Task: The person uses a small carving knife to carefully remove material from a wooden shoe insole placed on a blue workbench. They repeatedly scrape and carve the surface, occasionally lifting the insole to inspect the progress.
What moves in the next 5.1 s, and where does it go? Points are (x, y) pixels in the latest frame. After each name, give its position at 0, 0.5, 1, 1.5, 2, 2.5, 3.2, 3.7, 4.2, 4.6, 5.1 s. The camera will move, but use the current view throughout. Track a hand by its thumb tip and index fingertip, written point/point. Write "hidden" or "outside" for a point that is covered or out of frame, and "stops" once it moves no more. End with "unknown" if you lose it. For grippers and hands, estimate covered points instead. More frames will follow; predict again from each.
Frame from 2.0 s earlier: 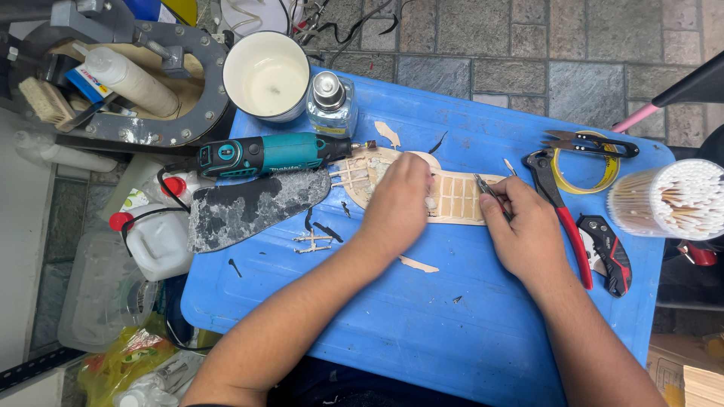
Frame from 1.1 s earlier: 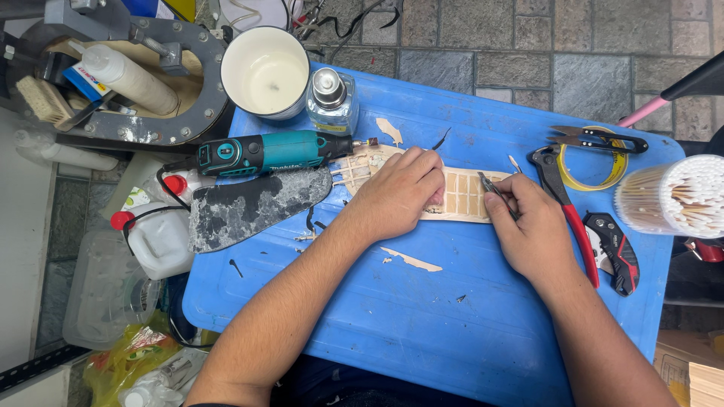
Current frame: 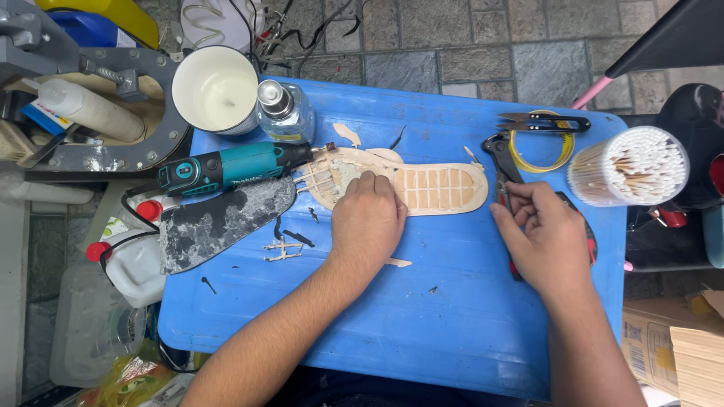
beige shoe insole: (398, 185) (392, 190) (393, 188) (426, 163) (463, 170) (481, 164) (474, 173) (476, 181) (457, 208) (475, 203) (451, 228)
small carving knife: (505, 200) (508, 195) (516, 195) (511, 222) (543, 208) (559, 207) (554, 213) (560, 217) (539, 220) (576, 205) (557, 234)
long thin beige scrap strip: (397, 262) (397, 262) (397, 262) (400, 261) (403, 260) (403, 204) hidden hidden hidden hidden hidden
beige lattice scrap: (283, 250) (283, 250) (283, 250) (283, 250) (283, 250) (283, 250) (283, 250) (261, 255) hidden hidden hidden
beige lattice scrap: (316, 179) (316, 179) (316, 179) (316, 179) (316, 179) (316, 179) (316, 179) (259, 300) hidden hidden hidden
left hand: (394, 200)/(382, 197) (362, 220)/(347, 193) (417, 221)/(414, 163) (422, 147)/(409, 139) (395, 281)/(406, 253) (386, 214)/(376, 204) (413, 175)/(359, 130) (335, 259)/(331, 239) (270, 290)/(258, 281) (163, 296)/(129, 281) (368, 186)/(382, 168)
right hand: (493, 209)/(512, 189) (503, 206)/(514, 190) (504, 204)/(510, 182) (487, 219)/(483, 199) (515, 209)/(518, 172) (530, 200)/(527, 172) (523, 205)/(520, 182) (528, 214)/(525, 189) (514, 232)/(511, 204) (542, 213)/(562, 191) (531, 246)/(548, 229)

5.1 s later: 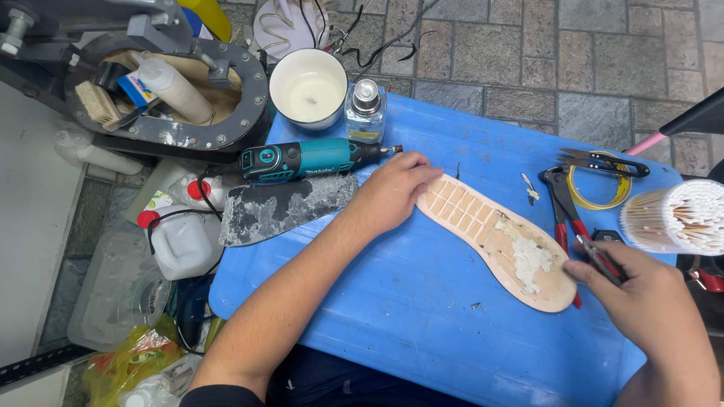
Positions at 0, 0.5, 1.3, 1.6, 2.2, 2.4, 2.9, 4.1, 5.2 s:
small carving knife: (602, 262) (445, 224) (439, 221) (436, 223) (445, 222) (437, 220) (438, 221) (442, 220) (439, 229)
left hand: (425, 188)/(441, 173) (424, 203)/(434, 191) (410, 225)/(438, 189) (410, 224)/(434, 188) (409, 221)/(437, 190) (409, 222)/(437, 189) (410, 220)/(434, 189) stops
right hand: (574, 270)/(592, 257) (445, 232)/(446, 214) (439, 229)/(444, 218) (432, 230)/(438, 219) (441, 228)/(444, 216) (439, 228)/(443, 218) (436, 230)/(436, 216) (440, 228)/(444, 217) (436, 237)/(436, 223)

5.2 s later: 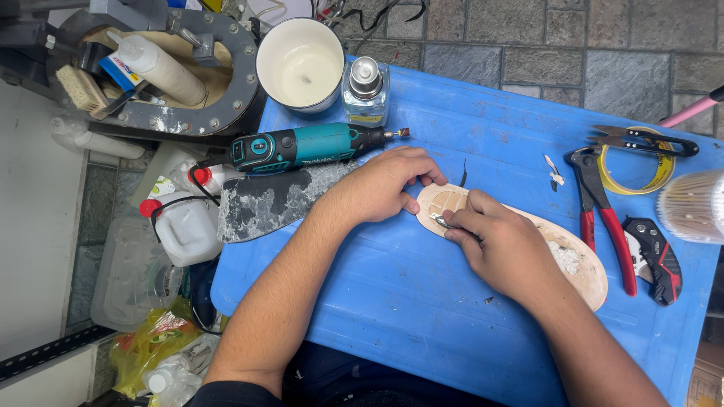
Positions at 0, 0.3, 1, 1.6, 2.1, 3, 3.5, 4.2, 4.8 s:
beige shoe insole: (512, 245) (513, 243) (512, 246) (514, 246) (514, 242) (513, 246) (511, 248) (498, 234) (475, 192)
small carving knife: (449, 226) (464, 227) (443, 214) (445, 220) (459, 229) (445, 213) (445, 220) (491, 219) (456, 214)
left hand: (417, 214)/(440, 183) (417, 213)/(440, 182) (439, 194)/(436, 181) (444, 190)/(437, 182) (445, 191)/(440, 181) (444, 188)/(439, 181) (445, 186)/(439, 181) (423, 244)/(434, 188) (420, 240)/(392, 193)
right hand: (446, 236)/(446, 220) (463, 236)/(460, 219) (443, 224)/(450, 220) (445, 232)/(446, 218) (460, 241)/(454, 226) (447, 224)/(452, 209) (443, 231)/(447, 216) (479, 227)/(481, 204) (451, 222)/(452, 200)

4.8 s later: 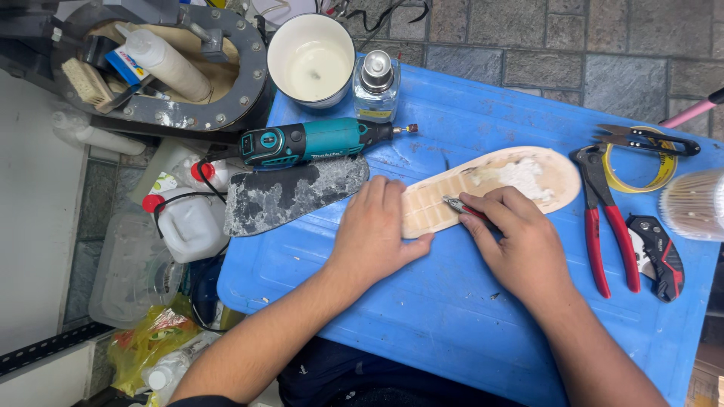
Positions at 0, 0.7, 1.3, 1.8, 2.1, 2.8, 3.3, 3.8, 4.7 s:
beige shoe insole: (486, 190) (508, 183) stops
small carving knife: (468, 211) (443, 203) (438, 200) (436, 207) (437, 210) (440, 200) stops
left hand: (430, 238)/(403, 190) (417, 196)/(421, 182) (411, 222)/(427, 182) stops
right hand: (463, 219)/(464, 197) (446, 215)/(448, 200) (443, 214)/(446, 199) (442, 219)/(442, 203) (446, 224)/(442, 209) (446, 214)/(448, 201) stops

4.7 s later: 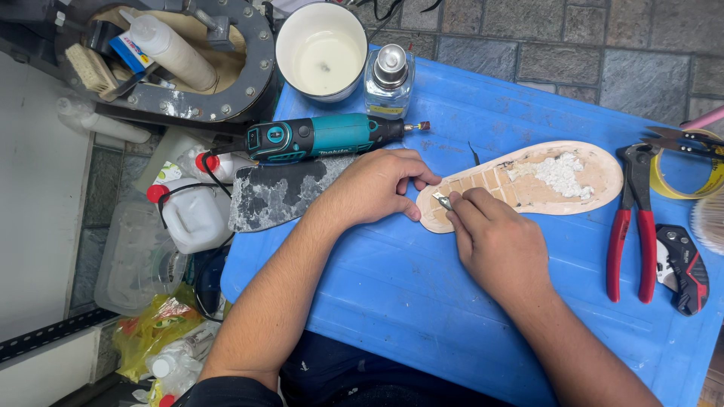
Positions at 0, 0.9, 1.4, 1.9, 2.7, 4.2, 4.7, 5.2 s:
beige shoe insole: (519, 183) (521, 185) (518, 184) (522, 185) (518, 197) (511, 215) stops
small carving knife: (446, 202) (448, 210) (447, 214) (454, 221) (469, 224) (443, 196) (441, 203) (441, 208)
left hand: (417, 223)/(437, 182) (424, 239)/(437, 184) (432, 251)/(432, 189) (433, 250)/(435, 190) (433, 251)/(456, 178) (417, 220)/(430, 177) stops
right hand: (450, 214)/(453, 202) (458, 224)/(453, 207) (464, 228)/(453, 214) (473, 233)/(460, 221) (465, 233)/(455, 215) (448, 209)/(450, 197) (449, 216)/(447, 203) (457, 223)/(446, 207)

